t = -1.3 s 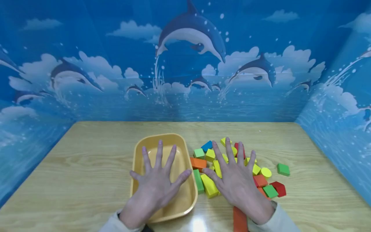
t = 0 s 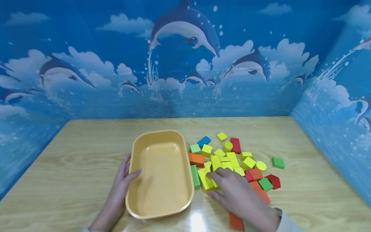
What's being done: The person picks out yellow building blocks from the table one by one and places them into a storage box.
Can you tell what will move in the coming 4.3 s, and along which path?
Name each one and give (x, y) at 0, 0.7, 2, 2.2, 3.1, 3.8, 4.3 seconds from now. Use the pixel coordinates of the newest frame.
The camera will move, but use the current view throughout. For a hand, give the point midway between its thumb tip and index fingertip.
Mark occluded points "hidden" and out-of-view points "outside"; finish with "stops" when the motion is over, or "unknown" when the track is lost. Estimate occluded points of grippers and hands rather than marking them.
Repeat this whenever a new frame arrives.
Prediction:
yellow arch block: (209, 168) (209, 168) (210, 172) (211, 173) (154, 183) (151, 186) (150, 186)
right hand: (207, 186) (210, 191) (210, 189) (212, 189) (159, 200) (155, 206) (153, 203)

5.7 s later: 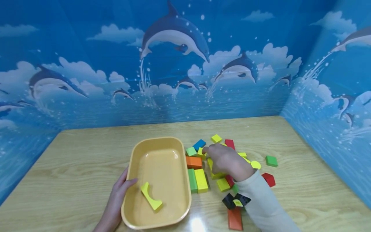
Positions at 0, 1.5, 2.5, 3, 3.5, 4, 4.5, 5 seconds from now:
thick yellow rectangular block: (213, 168) hidden (171, 201) (171, 193) stops
yellow cube: (243, 164) (243, 164) (243, 164) (243, 164) (240, 161) (241, 160) (211, 160) (176, 161)
right hand: (209, 165) (194, 174) (167, 198) (202, 171) (237, 161) (239, 162) (215, 153) (174, 161)

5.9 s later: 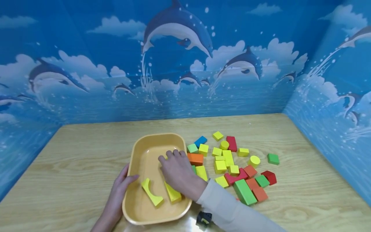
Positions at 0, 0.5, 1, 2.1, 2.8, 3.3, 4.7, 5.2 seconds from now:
yellow cube: (171, 162) (168, 164) (168, 164) (168, 164) (168, 164) (168, 164) hidden (164, 183)
right hand: (161, 165) (193, 146) (246, 149) (238, 151) (178, 158) (166, 173) (158, 178) (160, 169)

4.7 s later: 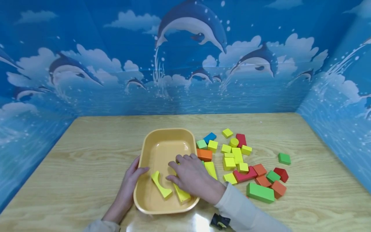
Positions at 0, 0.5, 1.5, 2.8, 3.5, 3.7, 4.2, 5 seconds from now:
yellow cylinder: (234, 143) (234, 143) (233, 141) (223, 138) (188, 163) (182, 168) (178, 166) (178, 166)
right hand: (168, 172) (170, 163) (231, 142) (217, 140) (185, 166) (185, 168) (182, 162) (243, 144)

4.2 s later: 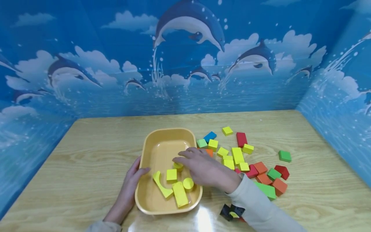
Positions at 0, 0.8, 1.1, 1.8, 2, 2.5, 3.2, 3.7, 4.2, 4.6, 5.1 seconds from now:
small yellow rectangular block: (248, 149) (248, 149) (237, 149) (209, 148) (193, 156) (181, 174) stops
long flat yellow block: (238, 156) (238, 156) (238, 156) (238, 156) (238, 156) (238, 156) (238, 156) (238, 156) (237, 157) (226, 149) (196, 152)
right hand: (182, 162) (243, 143) (244, 146) (206, 147) (189, 157) (178, 171) (196, 147) (228, 145) (233, 150) (222, 147) (196, 146)

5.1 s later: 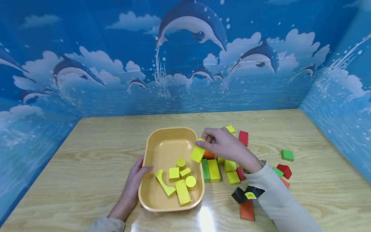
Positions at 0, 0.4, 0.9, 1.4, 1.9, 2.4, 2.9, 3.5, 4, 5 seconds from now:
long flat yellow block: (198, 151) (191, 151) (188, 158) (192, 170) stops
yellow cube: (215, 143) (215, 143) (215, 143) (215, 143) (215, 143) (215, 143) (215, 143) (215, 143) (216, 143) (154, 195)
right hand: (198, 145) (190, 149) (190, 159) (194, 162) (191, 163) (188, 165) (189, 160) (220, 143) (213, 148) (152, 195)

